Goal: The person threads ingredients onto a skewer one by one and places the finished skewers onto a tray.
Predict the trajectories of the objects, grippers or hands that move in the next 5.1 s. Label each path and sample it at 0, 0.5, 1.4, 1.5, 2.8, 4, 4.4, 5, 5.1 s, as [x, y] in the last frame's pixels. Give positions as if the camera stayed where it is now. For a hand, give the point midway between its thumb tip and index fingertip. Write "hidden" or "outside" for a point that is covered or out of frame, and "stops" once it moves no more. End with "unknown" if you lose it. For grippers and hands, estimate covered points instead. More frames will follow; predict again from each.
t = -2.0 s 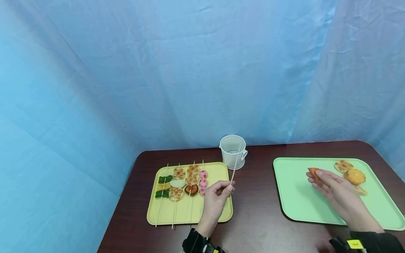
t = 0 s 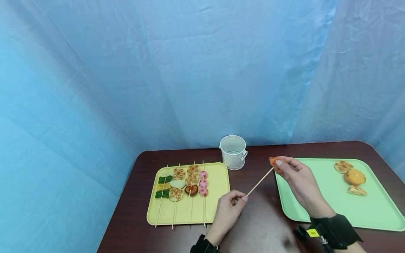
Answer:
wooden skewer: [252, 190] [256, 186] [256, 179] [255, 179] [244, 179] stops
reddish-brown spotted food piece: [276, 164] [265, 171] [252, 183] [252, 185] [242, 186] stops
pale spotted food piece: [357, 190] [357, 190] [357, 190] [357, 190] hidden hidden [355, 192] [349, 191] [348, 187]
left hand: [248, 197] [251, 195] [251, 193] [251, 193] [242, 192] stops
right hand: [277, 160] [266, 169] [252, 181] [251, 182] [333, 168] unknown

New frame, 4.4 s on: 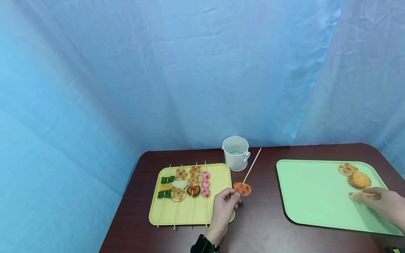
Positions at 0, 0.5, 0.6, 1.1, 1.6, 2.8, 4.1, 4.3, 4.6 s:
wooden skewer: [244, 181] [243, 181] [244, 181] [244, 181] [249, 184] [256, 189] stops
reddish-brown spotted food piece: [242, 189] [242, 188] [242, 188] [243, 190] [247, 191] [253, 196] stops
pale spotted food piece: [360, 195] [354, 194] [352, 190] [331, 176] [302, 167] [283, 157] [269, 169] [265, 173] [259, 179]
left hand: [241, 193] [241, 193] [241, 193] [242, 194] [245, 197] [250, 201] stops
right hand: [362, 193] [359, 192] [358, 190] [333, 175] [304, 165] [285, 156] [270, 166] [265, 170] [260, 176]

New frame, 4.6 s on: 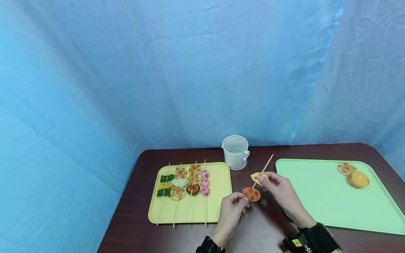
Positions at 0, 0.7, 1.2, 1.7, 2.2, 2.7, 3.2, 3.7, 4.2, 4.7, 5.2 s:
wooden skewer: [254, 186] [253, 187] [253, 188] [252, 187] [251, 187] [250, 188] [250, 187] [250, 187] [251, 187] [254, 190] [260, 194]
pale spotted food piece: [259, 179] [256, 183] [256, 184] [254, 183] [253, 183] [253, 184] [253, 184] [252, 184] [253, 184] [257, 187] [262, 192]
yellow corn piece: [358, 180] [358, 180] [358, 180] [358, 180] [358, 180] [358, 180] [357, 179] [353, 179] [341, 173] [310, 170] [295, 163]
right hand: [259, 175] [255, 180] [268, 175] [320, 162] [359, 159] [361, 169] [359, 175] [353, 175] [339, 168] [308, 166] [295, 159]

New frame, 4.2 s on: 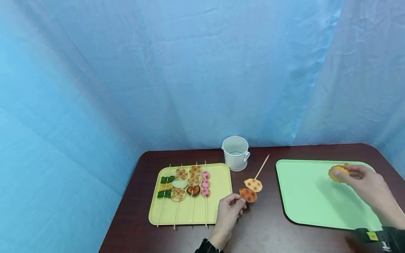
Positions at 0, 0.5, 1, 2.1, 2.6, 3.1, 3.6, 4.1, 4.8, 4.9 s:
wooden skewer: [251, 188] [254, 191] [260, 195] [259, 195] [260, 196] [259, 194] [258, 193] [256, 193] stops
reddish-brown spotted food piece: [248, 195] [251, 197] [255, 202] [255, 202] [255, 203] [255, 202] [254, 199] [253, 200] stops
pale spotted food piece: [253, 185] [257, 187] [262, 193] [262, 194] [262, 193] [262, 192] [261, 190] [259, 191] stops
yellow corn piece: [339, 174] [305, 171] [291, 164] [287, 162] [287, 163] [282, 166] [269, 177] [265, 179] stops
left hand: [247, 200] [249, 202] [252, 206] [253, 207] [253, 207] [253, 206] [252, 204] [251, 204] stops
right hand: [340, 169] [308, 166] [295, 160] [291, 160] [290, 160] [282, 163] [269, 171] [266, 174] [271, 172] [277, 170]

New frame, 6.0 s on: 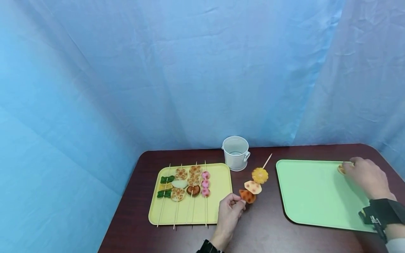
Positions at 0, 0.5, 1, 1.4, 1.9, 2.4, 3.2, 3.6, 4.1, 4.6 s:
yellow corn piece: [260, 176] [259, 176] [260, 176] [260, 176] [263, 177] [266, 181] [267, 182] [267, 181] [266, 179] [264, 180]
lotus root slice: [342, 169] [345, 166] [345, 169] [335, 169] [314, 164] [293, 160] [285, 157] [282, 161] [274, 167] [274, 168]
right hand: [348, 165] [345, 172] [344, 173] [333, 165] [316, 160] [295, 156] [287, 154] [283, 155] [276, 162] [274, 163]

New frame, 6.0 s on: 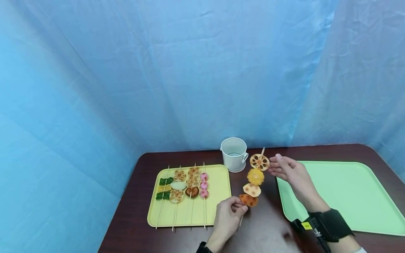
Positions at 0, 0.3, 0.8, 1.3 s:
wooden skewer: [252, 188] [237, 183] [217, 185] [215, 192]
reddish-brown spotted food piece: [249, 200] [234, 196] [217, 194] [215, 198]
pale spotted food piece: [252, 190] [236, 185] [217, 184] [215, 189]
yellow corn piece: [256, 177] [238, 172] [218, 172] [216, 178]
lotus root slice: [259, 162] [240, 158] [217, 161] [216, 169]
left hand: [247, 206] [234, 202] [219, 202] [217, 204]
right hand: [274, 158] [282, 157] [287, 159] [287, 160]

